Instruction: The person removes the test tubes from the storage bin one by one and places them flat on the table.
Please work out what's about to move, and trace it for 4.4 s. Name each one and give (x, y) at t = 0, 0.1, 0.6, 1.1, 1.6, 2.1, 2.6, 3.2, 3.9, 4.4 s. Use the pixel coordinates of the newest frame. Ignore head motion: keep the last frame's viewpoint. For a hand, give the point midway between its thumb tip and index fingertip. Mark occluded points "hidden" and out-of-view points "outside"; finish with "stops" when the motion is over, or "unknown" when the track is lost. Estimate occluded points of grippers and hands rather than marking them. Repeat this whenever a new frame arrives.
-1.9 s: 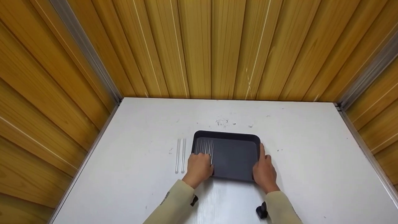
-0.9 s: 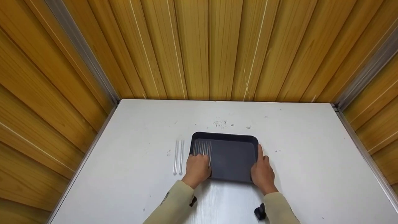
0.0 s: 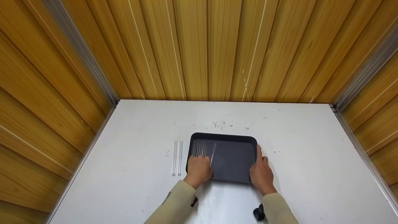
clear glass test tube: (211, 159) (211, 159) (211, 159) (211, 157) (207, 155) (206, 154) (206, 155) (204, 154) (199, 154) (195, 153)
left hand: (211, 170) (211, 171) (212, 171) (210, 169) (207, 168) (206, 167) (205, 169) (204, 168) (200, 168) (196, 167)

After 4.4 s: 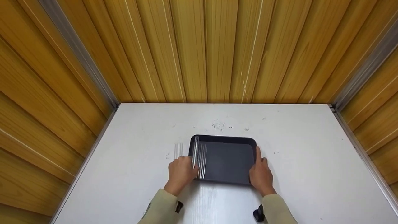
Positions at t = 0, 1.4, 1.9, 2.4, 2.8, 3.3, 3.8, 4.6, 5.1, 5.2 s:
clear glass test tube: (195, 155) (190, 154) (188, 154) (187, 155) (185, 155) (182, 156) (180, 158) stops
left hand: (196, 169) (191, 167) (190, 167) (188, 168) (187, 168) (184, 169) stops

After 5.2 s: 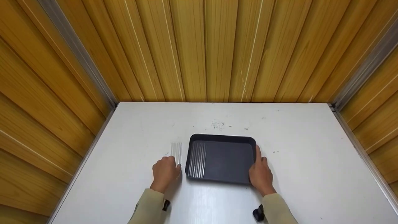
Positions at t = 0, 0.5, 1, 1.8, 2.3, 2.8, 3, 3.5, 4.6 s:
left hand: (180, 169) (182, 168) (185, 167) (192, 166) (199, 170) (206, 171) stops

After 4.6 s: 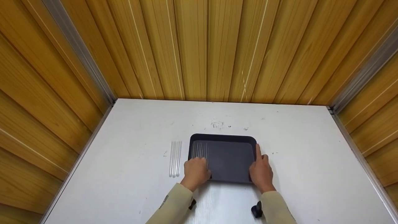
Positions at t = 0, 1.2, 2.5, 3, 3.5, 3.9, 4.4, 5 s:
clear glass test tube: (205, 160) (201, 158) (191, 156) (187, 156) (184, 157) stops
left hand: (208, 171) (203, 170) (193, 169) (189, 169) (185, 170) stops

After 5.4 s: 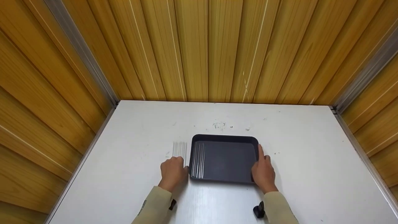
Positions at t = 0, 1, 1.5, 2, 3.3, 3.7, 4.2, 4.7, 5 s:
left hand: (187, 169) (192, 167) (199, 170) (204, 171) (206, 172) (206, 173) (207, 173) (205, 171) (203, 170)

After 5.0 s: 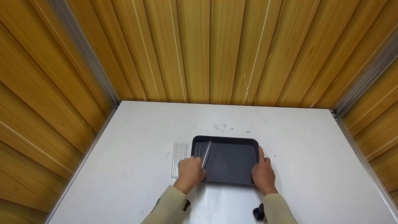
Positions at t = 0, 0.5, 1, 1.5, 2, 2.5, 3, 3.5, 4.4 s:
clear glass test tube: (205, 158) (200, 156) (195, 156) (192, 156) (188, 157) (185, 157) (185, 160) stops
left hand: (203, 171) (198, 171) (194, 170) (192, 169) (189, 170) (186, 170) (187, 171) (188, 171) (189, 166)

